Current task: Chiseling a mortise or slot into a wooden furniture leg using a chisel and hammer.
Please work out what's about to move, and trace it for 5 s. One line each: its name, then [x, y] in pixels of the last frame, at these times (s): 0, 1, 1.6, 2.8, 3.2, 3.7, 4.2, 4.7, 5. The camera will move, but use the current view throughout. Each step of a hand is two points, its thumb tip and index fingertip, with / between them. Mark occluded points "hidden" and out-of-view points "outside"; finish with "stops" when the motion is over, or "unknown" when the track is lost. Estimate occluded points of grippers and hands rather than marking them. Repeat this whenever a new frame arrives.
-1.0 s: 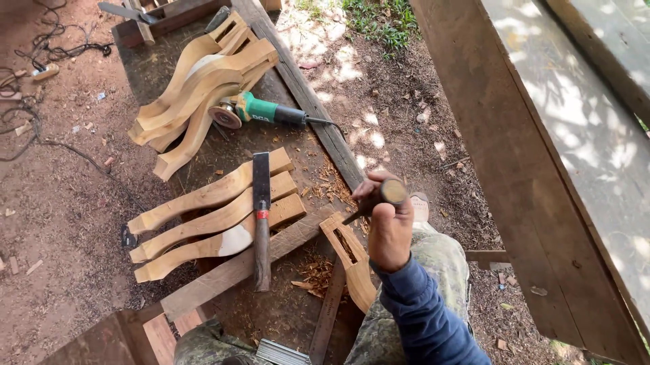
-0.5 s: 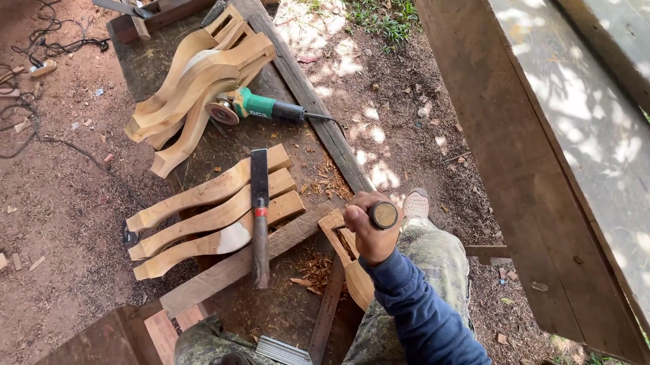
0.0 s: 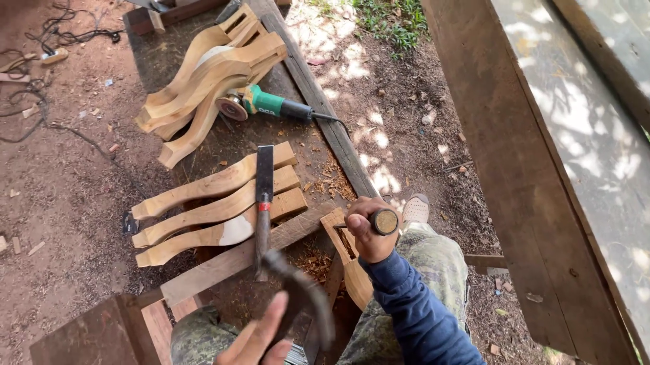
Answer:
narrow chisel with round dark wooden handle: [376, 222] hidden hidden [308, 179] [411, 203] [452, 195] [376, 208] [370, 222] [371, 227]
claw hammer: hidden [371, 235] [359, 243] [282, 309] [288, 316] [328, 304] [275, 319] [282, 318] [283, 315]
right hand: [353, 218]/[356, 220] [343, 209]/[343, 199] [345, 228]/[338, 216] [283, 180]/[295, 185] [383, 192]/[387, 194] [481, 206]/[450, 184] [379, 205]/[360, 219] [357, 242]/[359, 233] [347, 242]/[362, 237]

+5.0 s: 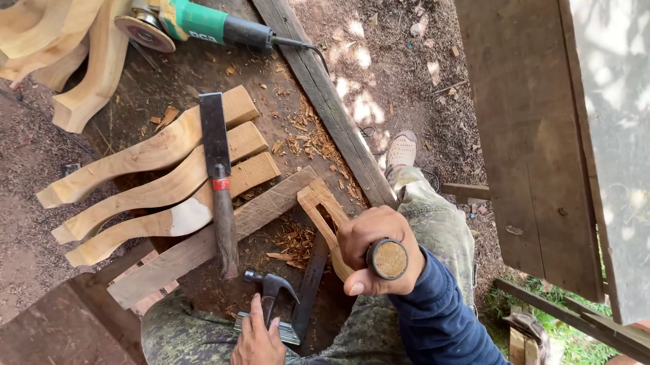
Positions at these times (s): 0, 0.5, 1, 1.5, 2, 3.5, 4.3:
narrow chisel with round dark wooden handle: [384, 258] [394, 269] [376, 276] [370, 276] [365, 276] [379, 307] [394, 340]
claw hammer: [270, 292] [272, 293] [348, 314] [378, 292] [415, 317] [269, 273] [268, 276]
left hand: [277, 322]/[254, 294] [269, 328]/[257, 293] outside/[312, 325] outside/[370, 319] outside/[376, 330] [271, 306]/[254, 275] [272, 307]/[253, 275]
right hand: [350, 292]/[369, 265] [359, 301]/[372, 274] [340, 304]/[350, 277] [325, 296]/[343, 285] [337, 318]/[345, 309] [340, 336]/[356, 297] outside/[396, 358]

